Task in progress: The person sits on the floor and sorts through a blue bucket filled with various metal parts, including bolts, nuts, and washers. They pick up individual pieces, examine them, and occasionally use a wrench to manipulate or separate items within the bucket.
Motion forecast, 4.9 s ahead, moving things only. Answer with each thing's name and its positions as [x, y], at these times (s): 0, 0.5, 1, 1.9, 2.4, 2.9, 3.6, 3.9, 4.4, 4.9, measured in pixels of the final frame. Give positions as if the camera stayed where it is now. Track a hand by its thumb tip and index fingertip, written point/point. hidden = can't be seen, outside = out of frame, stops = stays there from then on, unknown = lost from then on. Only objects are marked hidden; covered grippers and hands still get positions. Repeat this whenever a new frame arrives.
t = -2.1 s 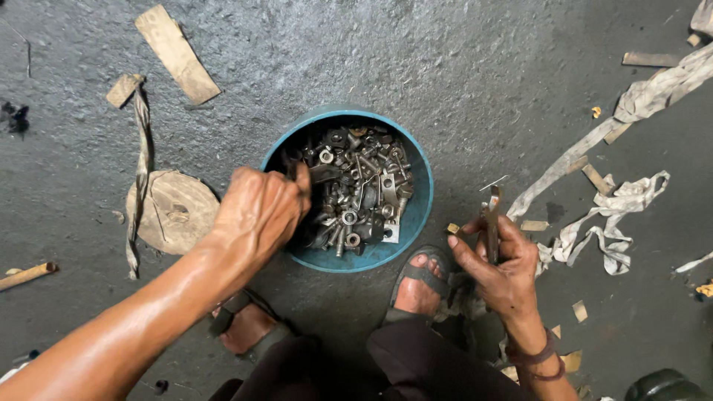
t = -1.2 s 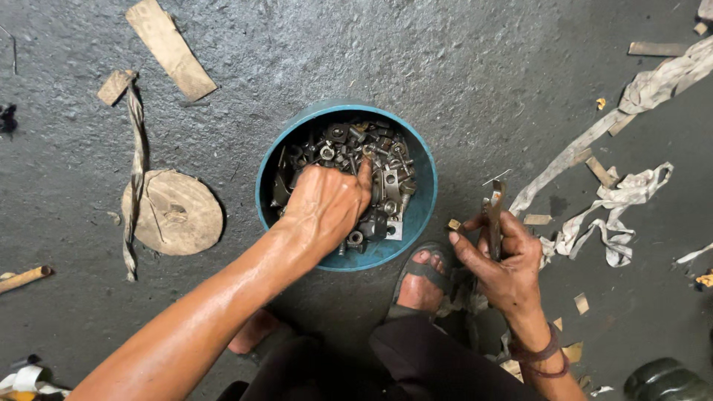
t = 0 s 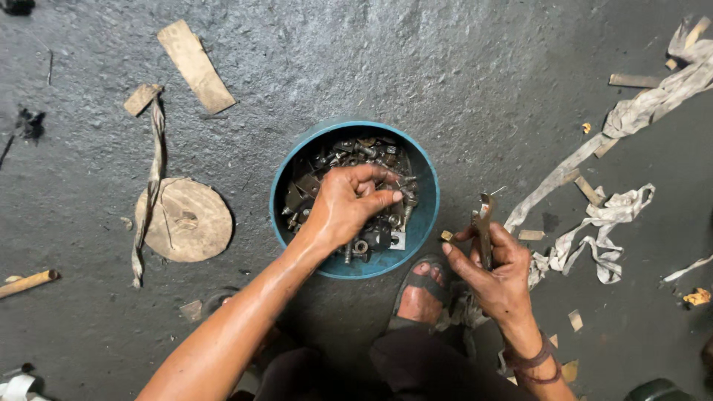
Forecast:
blue bucket of metal parts: [354, 199] [354, 199] [354, 199] [354, 199] [354, 199] [354, 199] [360, 196] [361, 195] [366, 190] [367, 173]
steel open-end wrench: [485, 234] [478, 233] [475, 235] [475, 234] [466, 233] [468, 231] [452, 200] [457, 193] [434, 249] [431, 210]
small brass nut: [447, 235] [438, 236] [436, 238] [436, 236] [428, 235] [429, 233] [415, 202] hidden hidden hidden
left hand: [395, 198]/[394, 184] [374, 208]/[387, 203] [374, 206]/[371, 176] [362, 214]/[367, 204] [360, 224]/[365, 216] [328, 207]/[325, 189] [364, 290]/[362, 272] [354, 299]/[362, 269] [346, 282]/[336, 276] [356, 265]/[339, 270]
right hand: [449, 250]/[459, 238] [442, 250]/[453, 237] [440, 252]/[450, 238] [440, 251]/[451, 236] [433, 248]/[442, 235] [432, 245]/[443, 232] [416, 214]/[428, 203] [419, 212]/[434, 199] [411, 253]/[425, 267] [420, 229]/[434, 250]

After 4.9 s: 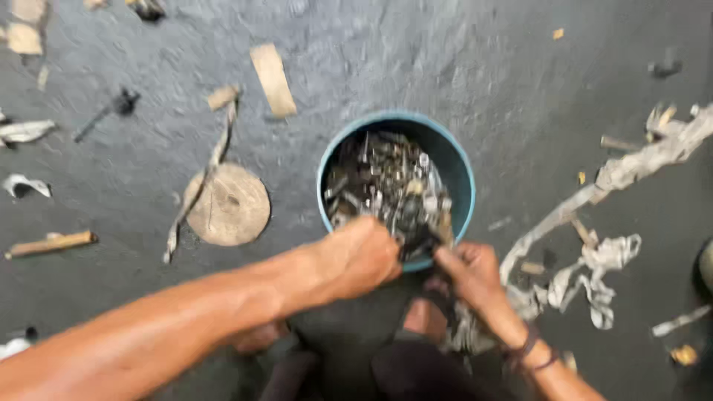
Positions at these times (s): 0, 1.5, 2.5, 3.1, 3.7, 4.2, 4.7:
steel open-end wrench: [444, 234] [459, 273] [406, 261] [417, 257] [465, 286] [459, 283] [447, 291]
left hand: [374, 273]/[358, 275] [352, 273]/[354, 264] [340, 235]/[329, 257] [335, 234]/[325, 256] [335, 236]/[317, 254] [377, 245]/[381, 206] [373, 254]/[369, 252]
right hand: [433, 250]/[444, 271] [464, 303]/[479, 298] [411, 260]/[413, 288] [427, 260]/[424, 282] [474, 291]/[466, 317] [473, 293]/[466, 321] [469, 318]/[459, 323]

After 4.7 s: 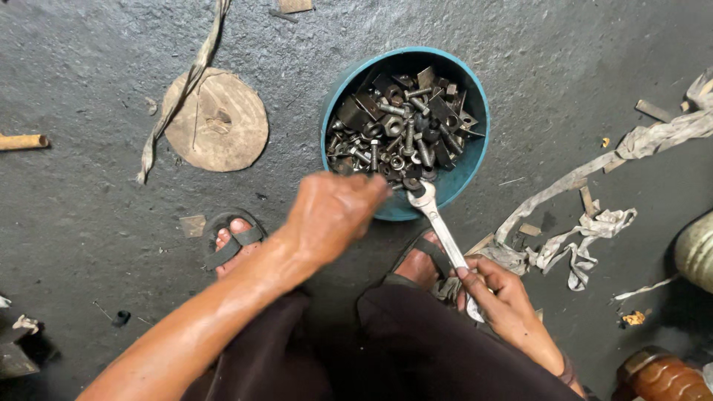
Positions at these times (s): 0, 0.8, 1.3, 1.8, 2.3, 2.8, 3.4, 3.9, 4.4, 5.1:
steel open-end wrench: [446, 243] [414, 217] [399, 193] [413, 201] [458, 217] [481, 198] [471, 179] [415, 131] [416, 165] [469, 210]
left hand: [380, 197]/[377, 194] [343, 115]/[335, 89] [343, 113]/[336, 86] [344, 118]/[330, 74] [377, 154]/[392, 105] [388, 191]/[394, 166] [391, 234]/[394, 220] [366, 211]/[363, 205] [358, 187]/[367, 153] [391, 151]/[398, 109]
right hand: [465, 271]/[453, 274] [426, 220]/[418, 245] [405, 206]/[402, 248] [422, 228]/[430, 250] [477, 248]/[498, 272] [497, 226]/[503, 245] [501, 210]/[533, 229] [450, 150]/[452, 151] [457, 200]/[458, 202] [495, 237]/[524, 247]

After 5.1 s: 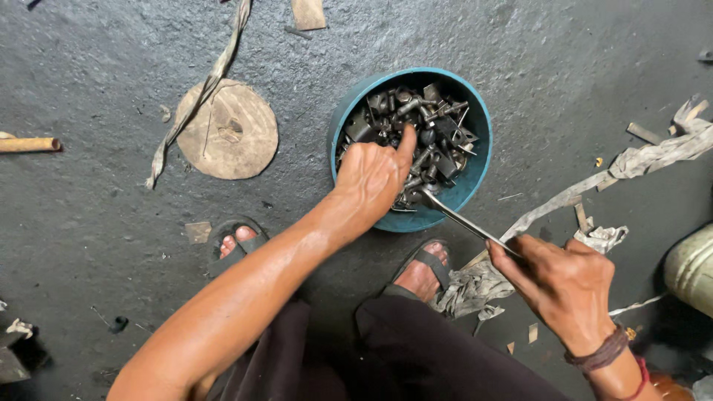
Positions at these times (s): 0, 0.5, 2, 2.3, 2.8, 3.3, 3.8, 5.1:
steel open-end wrench: [470, 224] [474, 192] [441, 196] [455, 227] [507, 235] [519, 238] [509, 235] [445, 203]
left hand: [394, 165]/[402, 125] [382, 200]/[389, 169] [387, 196]/[385, 190] [402, 172]/[413, 142] [412, 220]/[418, 207] [393, 192]/[389, 192] [389, 183]/[414, 151] [375, 213]/[371, 217]
right hand: [495, 251]/[523, 262] [510, 219]/[547, 240] [468, 223]/[495, 233] [477, 252]/[508, 264] [538, 264]/[554, 268] [543, 262]/[563, 273] [535, 258]/[550, 265] [481, 226]/[473, 220]

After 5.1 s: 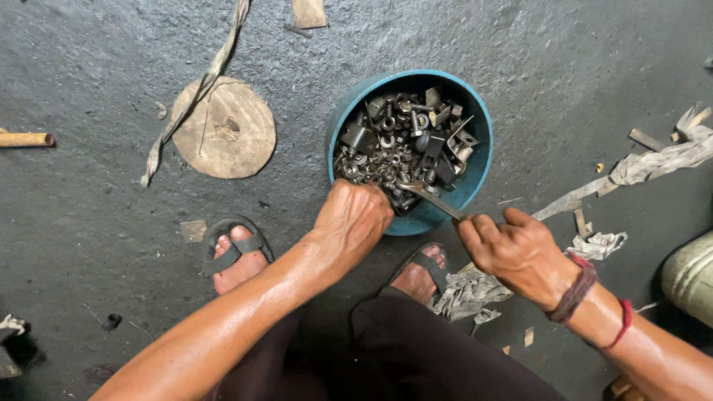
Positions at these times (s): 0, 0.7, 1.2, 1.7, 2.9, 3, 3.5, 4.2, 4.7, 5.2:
steel open-end wrench: [443, 206] [456, 238] [426, 265] [377, 242] [406, 227] [409, 233] [448, 255] [392, 226] [441, 238] [453, 239]
left hand: [373, 215]/[369, 218] [346, 176]/[351, 153] [385, 263]/[407, 229] [355, 241]/[370, 213] [380, 255]/[389, 203] [391, 253]/[402, 201] [397, 276]/[432, 231] [377, 242]/[385, 189] [388, 271]/[416, 229] [354, 174]/[354, 139]
right hand: [479, 231]/[471, 224] [482, 263]/[475, 275] [447, 276]/[442, 299] [380, 237]/[389, 271] [411, 225]/[412, 249] [417, 228]/[415, 254] [460, 259]/[454, 295] [403, 225]/[397, 254] [451, 244]/[436, 270] [464, 248]/[448, 280]

